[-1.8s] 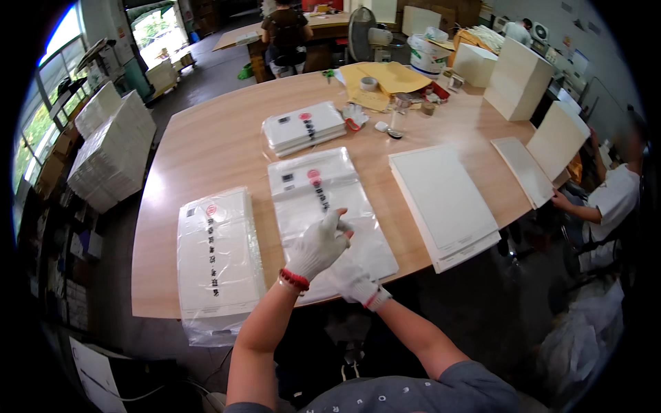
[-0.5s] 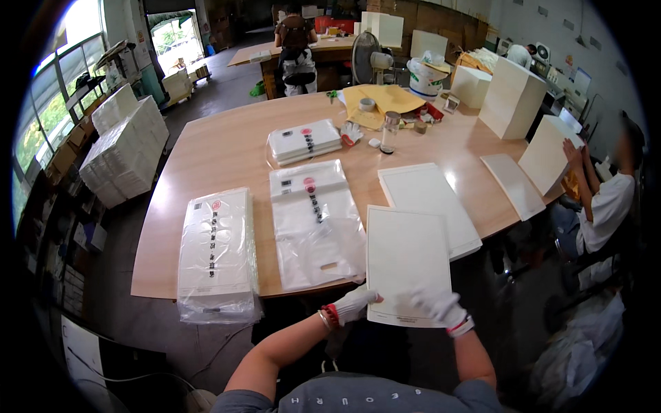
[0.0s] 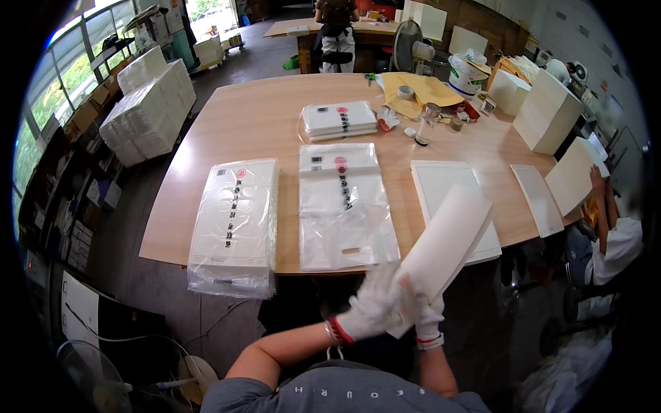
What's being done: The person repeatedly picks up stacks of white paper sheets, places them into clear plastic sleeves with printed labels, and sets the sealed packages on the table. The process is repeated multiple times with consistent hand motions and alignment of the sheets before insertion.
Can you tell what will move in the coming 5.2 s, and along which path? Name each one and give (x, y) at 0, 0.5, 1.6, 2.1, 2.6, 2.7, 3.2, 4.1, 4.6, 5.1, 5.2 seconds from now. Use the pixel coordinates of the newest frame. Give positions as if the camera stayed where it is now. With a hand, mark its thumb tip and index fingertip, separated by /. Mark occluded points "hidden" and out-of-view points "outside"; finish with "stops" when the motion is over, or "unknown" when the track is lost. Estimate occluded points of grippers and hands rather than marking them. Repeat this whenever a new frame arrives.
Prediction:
clear printed plastic sleeve: (346, 208) (343, 221) (347, 293) (338, 292) (230, 215) (234, 219) stops
white paper sheets: (444, 253) (375, 271) (345, 293) (335, 292) (230, 205) (234, 212) stops
white paper sheets: (439, 184) (439, 184) (439, 184) (439, 184) (439, 184) (439, 184) (439, 184) (439, 184) (439, 184) (454, 206) (456, 208)
left hand: (399, 310)/(402, 275) (407, 292)/(417, 263) (306, 366)/(305, 360) (315, 351)/(319, 350) (193, 267)/(195, 264) (193, 266)/(196, 264) (313, 306)/(314, 302) (328, 204)/(331, 204) (351, 206)/(351, 188) (349, 246)/(351, 225) (361, 262)/(366, 246)
right hand: (419, 291)/(422, 280) (385, 294)/(391, 279) (383, 369)/(389, 342) (423, 331)/(421, 324) (273, 274)/(268, 272) (262, 277)/(259, 279) (338, 312)/(335, 314) (369, 263)/(375, 262) (338, 242)/(338, 231) (434, 267)/(447, 241) (437, 260)/(449, 241)

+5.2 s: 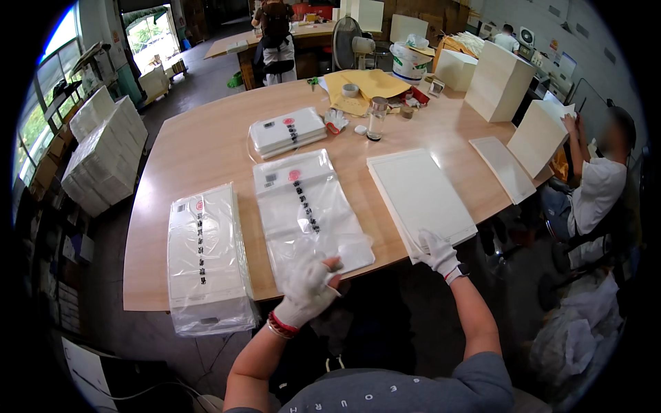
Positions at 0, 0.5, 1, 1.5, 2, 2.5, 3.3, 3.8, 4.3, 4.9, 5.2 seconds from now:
clear printed plastic sleeve: (310, 218) (310, 218) (310, 218) (300, 217) (314, 223) (314, 246) (320, 310) (259, 285) (207, 252) stops
white paper sheets: (421, 201) (411, 253) (408, 257) (366, 281) (330, 277) (328, 305) (317, 302) (257, 272) (206, 243) stops
clear printed plastic sleeve: hidden hidden hidden hidden hidden (291, 229) (291, 229) (291, 229) (291, 229) (296, 217) (303, 209)
left hand: (335, 276)/(336, 259) (394, 281)/(397, 275) (393, 323)/(389, 298) (329, 214)/(331, 206) (331, 272)/(338, 258) (286, 310)/(280, 299) (286, 379)/(286, 377) (229, 380)/(245, 379) (190, 330)/(189, 327) (328, 255)/(322, 254) (324, 251)/(320, 253)
right hand: (415, 253)/(422, 232) (399, 308)/(402, 297) (398, 291)/(397, 281) (393, 305)/(393, 293) (359, 242)/(371, 222) (371, 290)/(377, 260) (401, 359)/(394, 345) (322, 317)/(314, 304) (259, 311)/(258, 314) (357, 308)/(352, 306) (331, 256)/(327, 258)

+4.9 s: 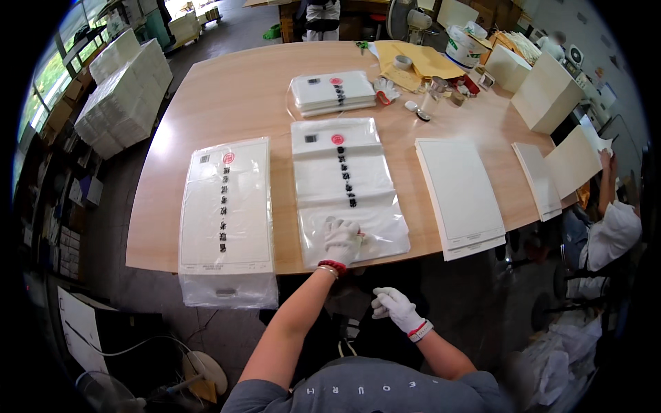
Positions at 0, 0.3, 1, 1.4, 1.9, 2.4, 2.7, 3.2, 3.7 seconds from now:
white paper sheets: (460, 194) (460, 194) (460, 194) (467, 196) (471, 202) (442, 263) (451, 247) (399, 254) (359, 253)
left hand: (363, 234)/(356, 231) (360, 229)/(354, 230) (374, 187)/(373, 174) (364, 215)/(364, 190) (430, 265)/(434, 263) (411, 302)/(401, 270) (396, 268)/(405, 234) (390, 243)/(393, 221) (340, 232)/(344, 219)
right hand: (382, 295)/(375, 291) (368, 237)/(362, 237) (344, 233)/(351, 220) (443, 245)/(455, 227) (457, 237)/(463, 236) (439, 278)/(427, 272) (437, 281)/(441, 265) (410, 278)/(411, 266) (397, 222)/(408, 204)

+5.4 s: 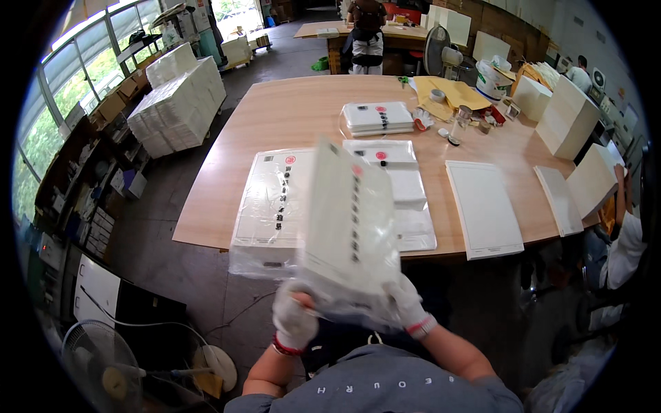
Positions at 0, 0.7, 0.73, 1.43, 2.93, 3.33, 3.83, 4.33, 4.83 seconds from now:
clear printed plastic sleeve: (351, 235) (280, 204) stops
white paper sheets: (351, 224) (281, 197) stops
clear printed plastic sleeve: (405, 194) (405, 194) (405, 194) (405, 194) (389, 194) (391, 197) (391, 197) (391, 197) (384, 194)
white paper sheets: (484, 208) (484, 208) (484, 208) (484, 208) (484, 208) (485, 209) (467, 240) (452, 245) (421, 250)
left hand: (308, 297)/(308, 301) (222, 265)/(221, 259) (224, 254)/(221, 248) (307, 256)/(305, 243) (399, 200)/(397, 184) (394, 239)/(399, 224) (440, 265)/(442, 265) (431, 310)/(439, 276) (406, 221)/(402, 205)
right hand: (389, 283)/(380, 273) (341, 230)/(338, 230) (341, 222)/(339, 221) (321, 284)/(324, 269) (385, 239)/(386, 229) (466, 261)/(477, 241) (453, 277)/(451, 272) (440, 271)/(444, 263) (441, 278)/(441, 265)

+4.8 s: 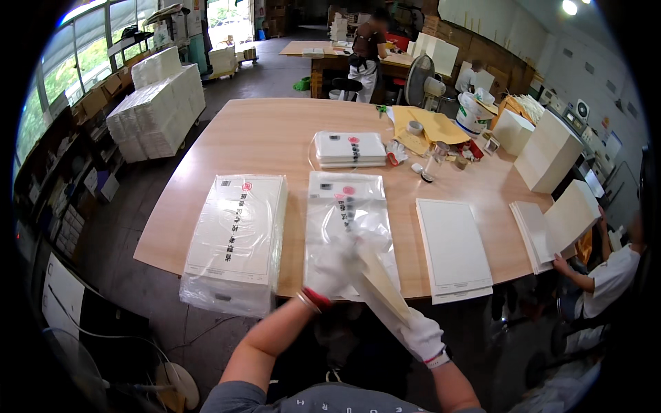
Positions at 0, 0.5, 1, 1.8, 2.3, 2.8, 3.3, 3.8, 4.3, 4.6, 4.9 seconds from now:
clear printed plastic sleeve: (348, 235) (351, 250) (347, 269) (341, 323) (259, 236) (236, 235) stops
white paper sheets: (384, 294) (347, 302) (343, 318) (341, 318) (261, 225) (237, 227) stops
left hand: (368, 267)/(365, 250) (341, 300)/(348, 283) (298, 324)/(290, 305) (304, 380)/(306, 379) (205, 302)/(213, 304) (220, 317)/(220, 314) (356, 277)/(353, 273) (335, 230)/(338, 232) (370, 229)/(371, 217) (352, 257)/(354, 232) (355, 291)/(362, 276)
right hand: (403, 325)/(404, 312) (389, 289)/(403, 276) (384, 325)/(401, 302) (413, 386)/(406, 376) (306, 303)/(299, 296) (297, 318)/(296, 312) (372, 332)/(368, 328) (373, 273)/(379, 270) (339, 261)/(340, 256) (412, 295)/(416, 284) (435, 290)/(449, 273)

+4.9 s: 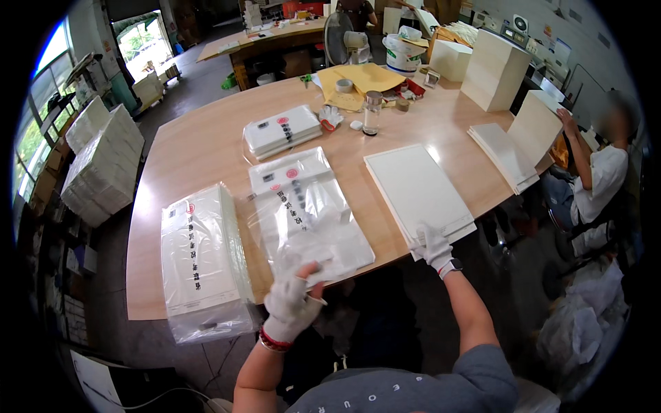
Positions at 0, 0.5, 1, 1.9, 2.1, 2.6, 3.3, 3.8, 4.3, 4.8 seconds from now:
clear printed plastic sleeve: (307, 221) (307, 221) (307, 221) (294, 225) (292, 225) (292, 213) (315, 238) (328, 307) (323, 312) (191, 258)
white paper sheets: (417, 196) (414, 240) (395, 263) (376, 296) (383, 284) (340, 264) (331, 300) (325, 311) (319, 311) (185, 249)
left hand: (318, 283)/(316, 266) (392, 272)/(395, 266) (390, 324)/(385, 291) (309, 216)/(315, 210) (306, 216)/(313, 210) (353, 255)/(353, 239) (289, 303)/(284, 298) (309, 378)/(305, 372) (311, 379)/(314, 378) (175, 333)/(180, 330)
right hand: (413, 244)/(421, 223) (411, 279)/(413, 278) (398, 289)/(392, 280) (411, 314)/(407, 302) (419, 311)/(415, 296) (356, 264)/(366, 237) (373, 282)/(373, 254) (389, 356)/(385, 334) (423, 336)/(417, 327) (270, 308)/(260, 300)

